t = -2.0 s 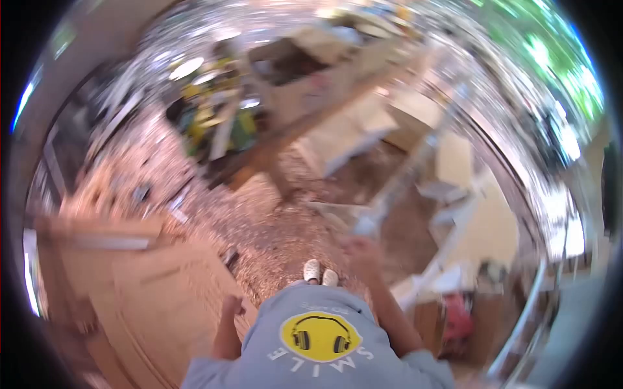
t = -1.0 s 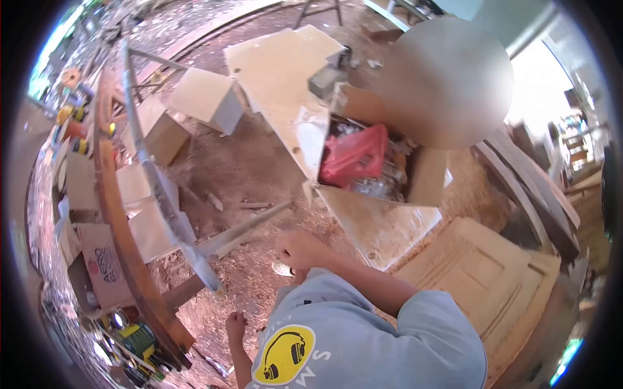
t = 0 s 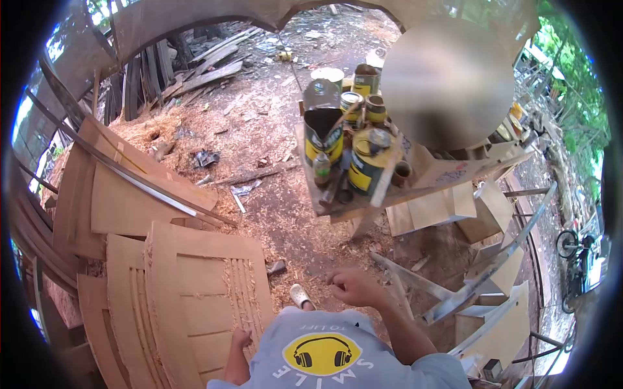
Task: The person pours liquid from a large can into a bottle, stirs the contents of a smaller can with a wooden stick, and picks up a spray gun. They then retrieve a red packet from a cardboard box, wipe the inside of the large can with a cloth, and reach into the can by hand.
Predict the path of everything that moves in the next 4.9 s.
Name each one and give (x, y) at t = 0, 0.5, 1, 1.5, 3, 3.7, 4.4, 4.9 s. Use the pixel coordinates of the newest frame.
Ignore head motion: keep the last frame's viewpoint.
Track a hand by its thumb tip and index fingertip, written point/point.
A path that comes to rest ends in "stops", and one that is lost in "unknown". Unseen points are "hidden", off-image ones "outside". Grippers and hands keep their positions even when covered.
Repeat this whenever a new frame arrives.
small clear bottle with green label: (321, 169) (321, 169) (321, 169) (321, 169) (321, 169) (321, 175) (319, 168) (331, 160)
black bottle cap: hidden hidden (375, 147) (375, 147) (375, 147) (373, 149) (356, 142) (340, 136)
left hand: (251, 331)/(250, 337) (241, 288)/(238, 292) (239, 209)/(234, 214) (269, 149)/(267, 151) (291, 142)/(294, 145) (318, 178)/(323, 161) (313, 164)/(331, 148) (321, 156)/(339, 138)
right hand: (334, 289)/(337, 288) (275, 222)/(280, 223) (320, 135)/(320, 138) (339, 135)/(332, 136) (341, 164)/(341, 169) (370, 143)/(378, 149) (324, 145)/(330, 139) (338, 132)/(345, 144)

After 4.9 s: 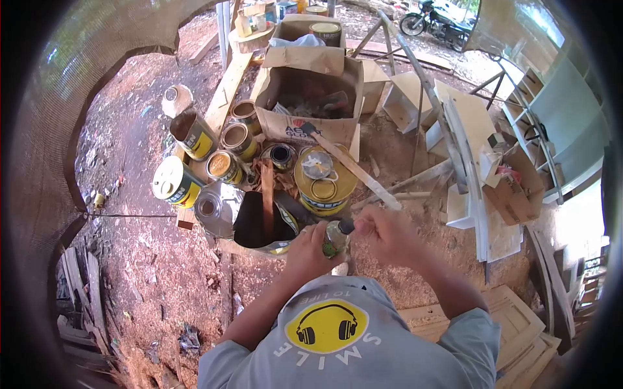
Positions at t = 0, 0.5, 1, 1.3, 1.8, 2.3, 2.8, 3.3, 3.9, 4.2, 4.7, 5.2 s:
small clear bottle with green label: (334, 239) (336, 244) (339, 227) (329, 227) (335, 92) (328, 106) stops
black bottle cap: (346, 226) (350, 234) (344, 226) (323, 232) (334, 73) hidden hidden hidden hidden hidden hidden hidden
large cut-open metal can: (259, 220) (259, 220) (259, 220) (259, 220) (259, 220) (259, 225) (231, 278) (226, 274) (224, 295) (228, 355) outside (252, 386)
wooden stirring stick: (268, 196) (268, 196) (268, 196) (268, 196) (268, 196) (268, 196) (233, 249) (227, 251) (228, 266) (216, 340) outside (235, 382)
brown stained rag: (276, 179) (276, 179) (276, 179) (276, 179) (276, 179) (276, 179) (260, 183) (247, 155) (232, 150) (86, 200) (212, 258) (227, 256)
left hand: (339, 252)/(327, 223) (339, 256)/(330, 229) (319, 253)/(310, 216) (300, 246)/(286, 213) (253, 253)/(248, 254) (243, 242)/(248, 248) (224, 301)/(233, 303) (218, 296)/(225, 299) (219, 315)/(226, 317) (238, 373)/(242, 372) outside outside
right hand: (355, 230)/(365, 225) (353, 242)/(358, 229) (332, 227)/(348, 231) (310, 231)/(326, 237) (319, 72)/(338, 74) (268, 136)/(281, 133) (256, 184)/(257, 180) (246, 133)/(252, 126) (214, 126)/(215, 125) (68, 188)/(69, 179) (195, 254)/(197, 252) (206, 257)/(208, 257)

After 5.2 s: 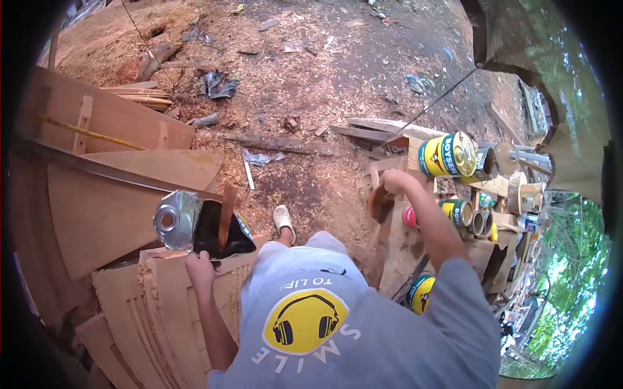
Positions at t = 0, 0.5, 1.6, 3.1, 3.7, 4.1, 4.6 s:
large cut-open metal can: (214, 228) (325, 200) (383, 231) (433, 273) (433, 272) (429, 265) (429, 263)
wooden stirring stick: (226, 214) (348, 200) (490, 249) (471, 233) stops
brown stained rag: (381, 202) (428, 207) (465, 267) (443, 267) hidden hidden hidden
left hand: (204, 253)/(210, 255) (298, 211)/(291, 203) (349, 239)/(345, 239) (431, 264)/(425, 255) (432, 264)/(430, 252) (432, 264)/(434, 247) (431, 264)/(434, 247)
right hand: (388, 184)/(384, 183) (457, 210)/(458, 201) (486, 277)/(486, 269) (425, 282)/(422, 279) (402, 257)/(401, 252) (397, 264)/(396, 259) (396, 270)/(394, 266)

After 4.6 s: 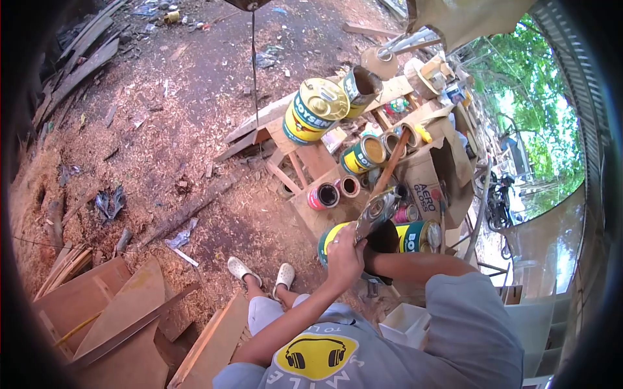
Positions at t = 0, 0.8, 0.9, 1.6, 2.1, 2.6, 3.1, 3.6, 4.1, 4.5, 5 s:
large cut-open metal can: (362, 241) (364, 241) (367, 241) (379, 235) (374, 240) (380, 242) (380, 242) (380, 242) (379, 243) (364, 236) (368, 257)
brown stained rag: hidden (380, 271) (383, 271) (379, 264) (426, 250) (450, 236) (456, 258) (454, 257) (422, 273) (429, 270) (388, 257)
left hand: (364, 243)/(353, 224) (365, 240)/(356, 222) (366, 239)/(358, 221) (363, 239)/(359, 229) (358, 247)/(351, 241) (381, 272)/(377, 273) (391, 263)/(386, 259) (292, 265)/(281, 250) (386, 203)/(371, 195) (368, 199)/(348, 194) (369, 234)/(352, 225)
right hand: (344, 259)/(341, 254) (365, 263)/(361, 260) (377, 262)/(377, 259) (392, 264)/(385, 260) (434, 256)/(425, 240) (460, 237)/(454, 219) (461, 260)/(461, 244) (455, 264)/(456, 247) (422, 280)/(422, 267) (428, 278)/(429, 268) (397, 271)/(395, 262)

